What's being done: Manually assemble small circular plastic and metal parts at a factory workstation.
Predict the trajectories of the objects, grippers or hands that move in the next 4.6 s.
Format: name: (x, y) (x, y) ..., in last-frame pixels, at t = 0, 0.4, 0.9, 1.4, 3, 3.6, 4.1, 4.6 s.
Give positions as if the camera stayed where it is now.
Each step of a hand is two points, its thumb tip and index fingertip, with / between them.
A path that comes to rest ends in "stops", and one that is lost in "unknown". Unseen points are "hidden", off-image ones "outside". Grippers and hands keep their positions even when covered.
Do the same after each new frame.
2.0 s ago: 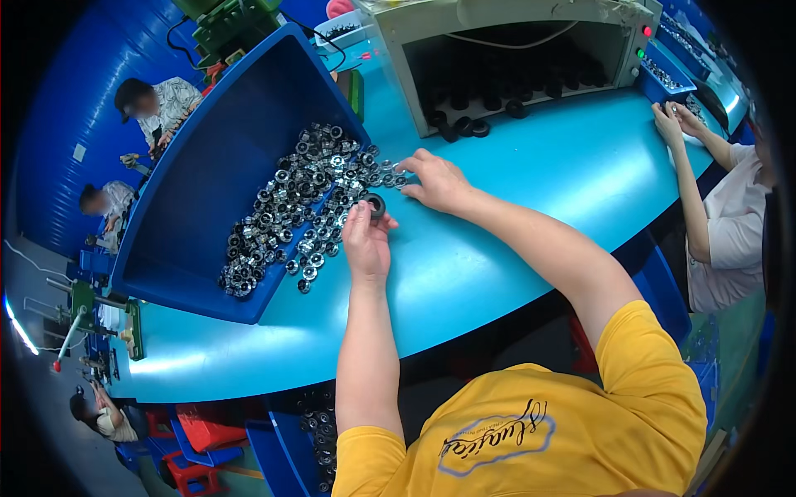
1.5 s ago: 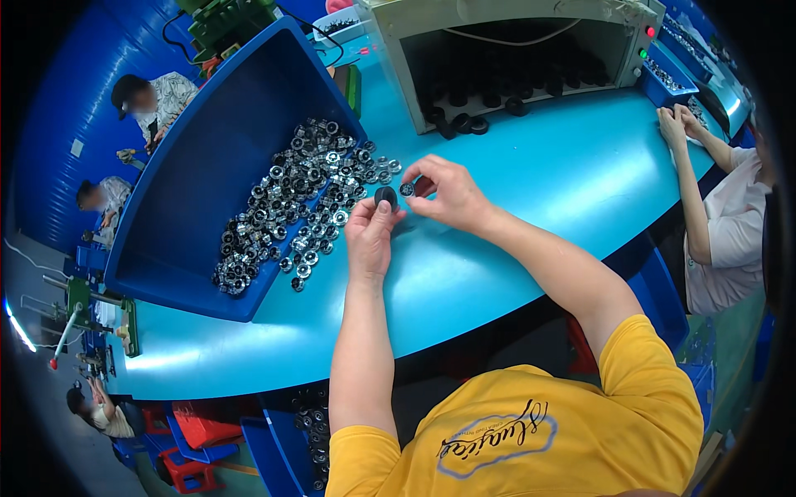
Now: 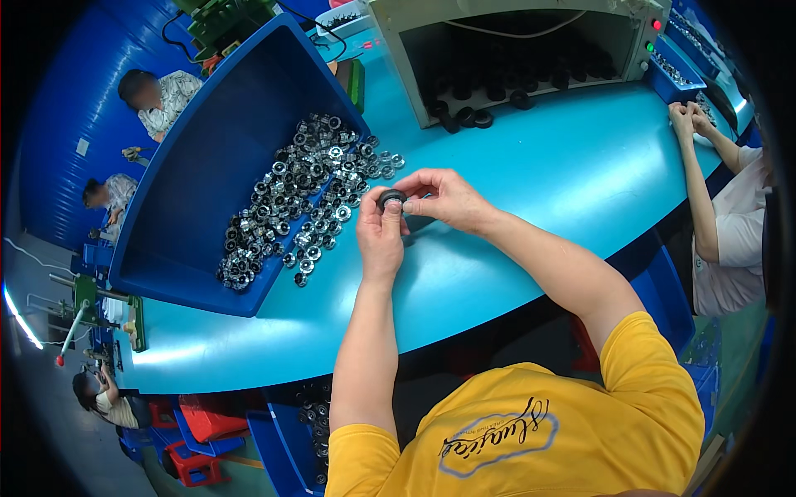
black rubber tire: (392, 201) (392, 203) (393, 201) (412, 197) (407, 196) (406, 197) (411, 203) (400, 202)
chrome wheel hub: (393, 204) (392, 206) (393, 203) hidden (407, 196) (406, 197) (403, 200) (400, 202)
left hand: (396, 201)/(394, 191) (395, 199)/(392, 193) (395, 199)/(397, 190) (419, 212)/(405, 181) (415, 209)/(403, 178) (419, 210)/(401, 186) (420, 212)/(401, 191) (413, 211)/(393, 190)
right hand: (404, 210)/(396, 192) (403, 214)/(396, 196) (400, 208)/(397, 195) (404, 199)/(408, 193) (412, 186)/(407, 185) (412, 189)/(401, 184) (411, 191)/(406, 202) (408, 202)/(404, 197)

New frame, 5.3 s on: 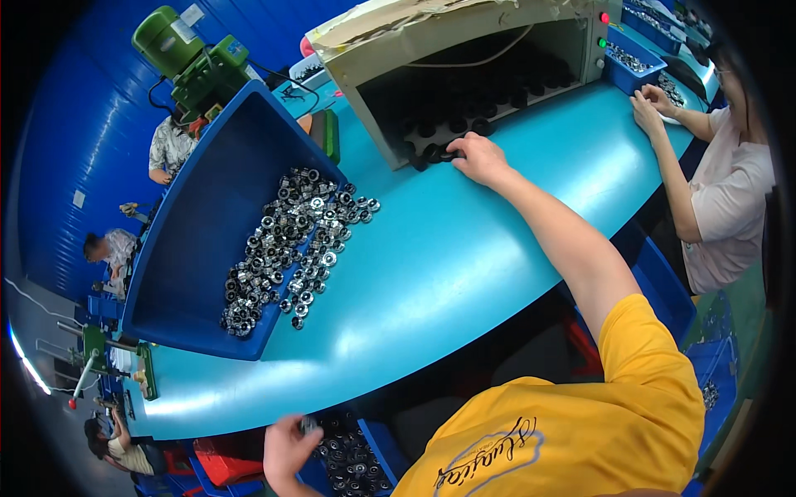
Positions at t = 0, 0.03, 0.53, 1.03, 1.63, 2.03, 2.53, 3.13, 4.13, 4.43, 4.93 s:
black rubber tire: (449, 152) (447, 152) (364, 219) (358, 246) (352, 248) (352, 247) (353, 252) (350, 257) (343, 252) (346, 259) (351, 256)
black rubber tire: (418, 162) (418, 162) (418, 162) (418, 162) (418, 162) (418, 162) (418, 162) (418, 162) (416, 201) (410, 204) (410, 204)
left hand: (314, 421)/(302, 406) (314, 434)/(302, 420) (359, 271)/(351, 257) (369, 254)/(365, 256) (353, 256)/(357, 251) (345, 253)/(348, 250) (342, 253)/(353, 255) (336, 252)/(352, 249) (330, 247)/(346, 248) (332, 252)/(340, 257) (342, 250)/(357, 249)
right hand: (457, 164)/(453, 153) (456, 164)/(452, 153) (365, 220)/(374, 224) (361, 241)/(370, 247) (359, 257)/(365, 253) (362, 254)/(364, 250) (367, 259)/(360, 248) (362, 267)/(364, 258) (415, 193)/(412, 185) (360, 265)/(355, 251) (357, 265)/(365, 260)

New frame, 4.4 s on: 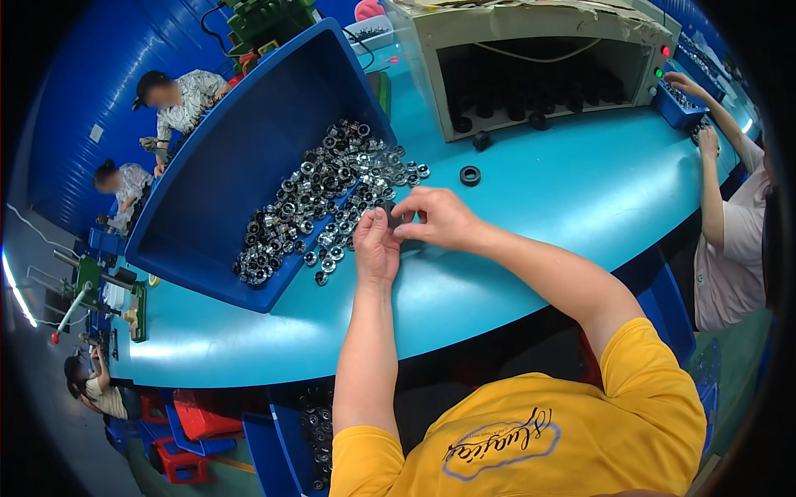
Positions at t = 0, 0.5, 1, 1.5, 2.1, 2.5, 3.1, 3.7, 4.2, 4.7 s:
black rubber tire: (394, 219) (399, 216) (404, 214) (400, 213) (404, 216) (402, 215) (390, 211) (402, 215) (403, 214) (409, 212)
chrome wheel hub: (423, 170) (423, 170) (423, 170) (423, 170) (423, 170) (423, 170) (425, 183) (409, 217) (412, 206) (415, 214)
left hand: (376, 210)/(383, 217) (387, 210)/(402, 212) (397, 214)/(407, 214) (397, 213)/(404, 210) (389, 211)/(406, 217) (384, 208)/(400, 214) (375, 209)/(384, 209) (391, 210)/(406, 203) (390, 210)/(401, 207) (404, 213)/(406, 208)
right hand: (405, 228)/(402, 213) (401, 228)/(409, 224) (408, 220)/(412, 220) (413, 214)/(409, 206) (411, 231)/(414, 223) (410, 215)/(413, 210) (430, 185)/(428, 178) (414, 208)/(415, 204) (416, 210)/(421, 200) (417, 222)/(419, 207)

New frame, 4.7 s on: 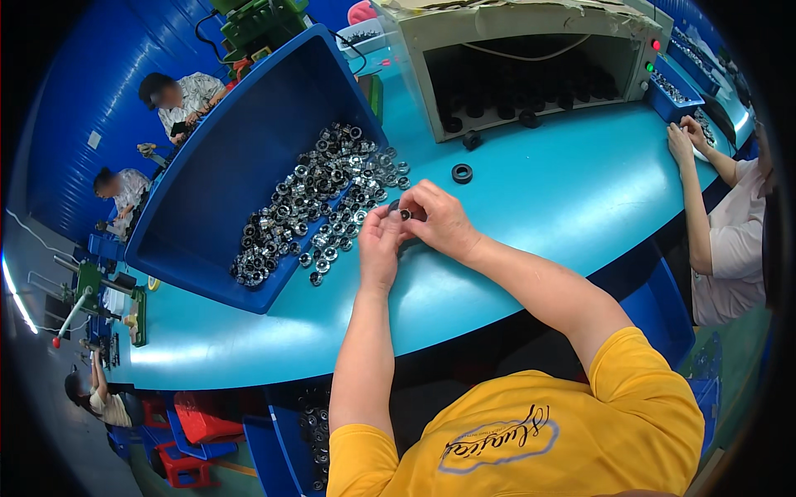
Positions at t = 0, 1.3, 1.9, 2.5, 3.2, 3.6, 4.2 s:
chrome wheel hub: (403, 214) (396, 220) hidden hidden hidden (392, 226) hidden
left hand: (393, 213)/(395, 209) (400, 221)/(396, 201) (408, 229)/(406, 200) (390, 216)/(396, 209) (382, 215)/(390, 208) (377, 215)/(389, 213) (411, 227)/(402, 197)
right hand: (406, 222)/(407, 207) (401, 218)/(403, 212) (405, 216)/(408, 211) (402, 217)/(398, 212) (398, 229)/(395, 217) (398, 230)/(394, 217) (406, 213)/(403, 206)

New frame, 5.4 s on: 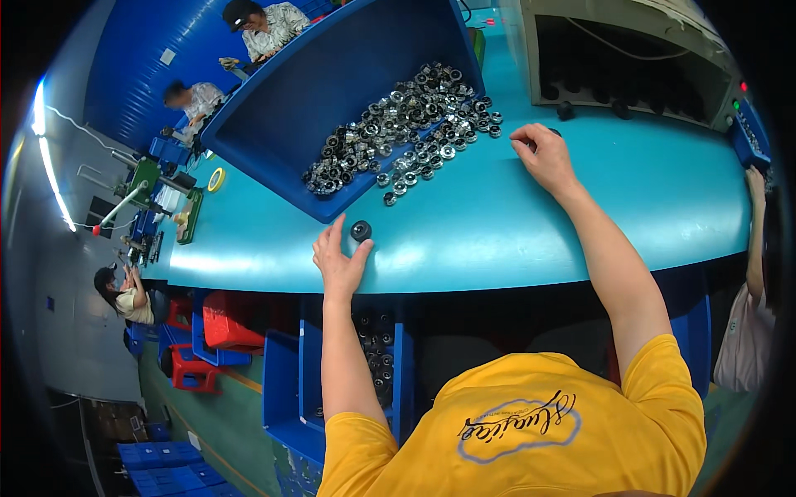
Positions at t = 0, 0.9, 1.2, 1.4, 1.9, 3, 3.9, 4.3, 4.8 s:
black rubber tire: (361, 231) (363, 228) (355, 219) (359, 218) (397, 218) (469, 198) (356, 231) (352, 240) (352, 240)
chrome wheel hub: (361, 230) (362, 227) (360, 222) (359, 218) (397, 218) (471, 196) (358, 230) (351, 239) (351, 239)
left hand: (369, 245)/(346, 222) (364, 242)/(350, 220) (352, 226)/(355, 218) (339, 221)/(361, 218) (378, 214)/(397, 214) (475, 207)/(467, 179) (361, 244)/(351, 222) (348, 252)/(333, 232) (486, 203)/(488, 189)
right hand: (517, 145)/(516, 139) (509, 154)/(509, 149) (508, 156)/(507, 151) (507, 157)/(506, 151) (491, 170)/(490, 164) (471, 185)/(466, 187) (495, 158)/(492, 150) (557, 141)/(556, 127) (541, 142)/(547, 133)

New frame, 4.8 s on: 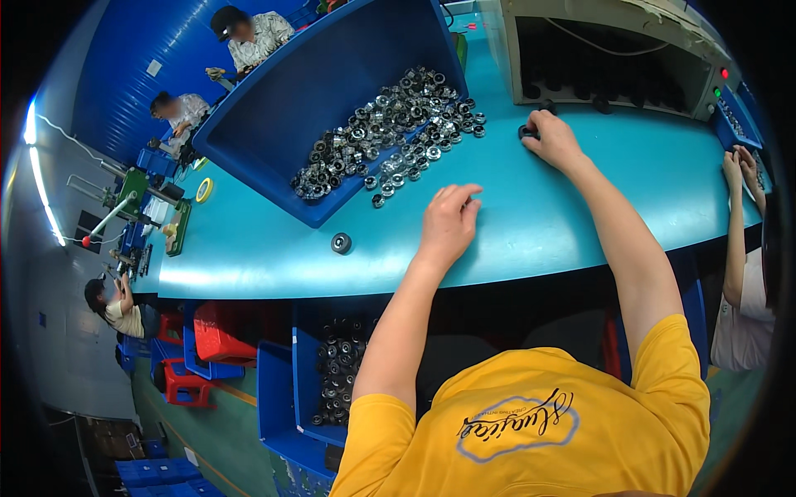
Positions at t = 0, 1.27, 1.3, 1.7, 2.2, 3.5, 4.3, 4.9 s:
black rubber tire: (529, 134) (454, 162) (453, 162) (454, 162) (444, 164) (453, 166) (453, 171) (461, 172)
chrome wheel hub: (479, 130) (479, 130) (479, 130) (479, 130) (479, 130) (460, 164) (453, 173) (460, 173)
left hand: (471, 201)/(473, 187) (452, 171)/(454, 171) (452, 171)/(453, 170) (448, 167)/(454, 168) (436, 164)/(447, 169) (442, 161)/(456, 158) (455, 173)/(455, 163) (464, 180)/(456, 155)
right hand: (522, 141)/(528, 132) (460, 157)/(458, 168) (459, 158)/(457, 168) (455, 169)/(459, 170) (461, 154)/(464, 151) (465, 160)/(462, 157) (460, 171)/(458, 166) (461, 170)/(465, 168)

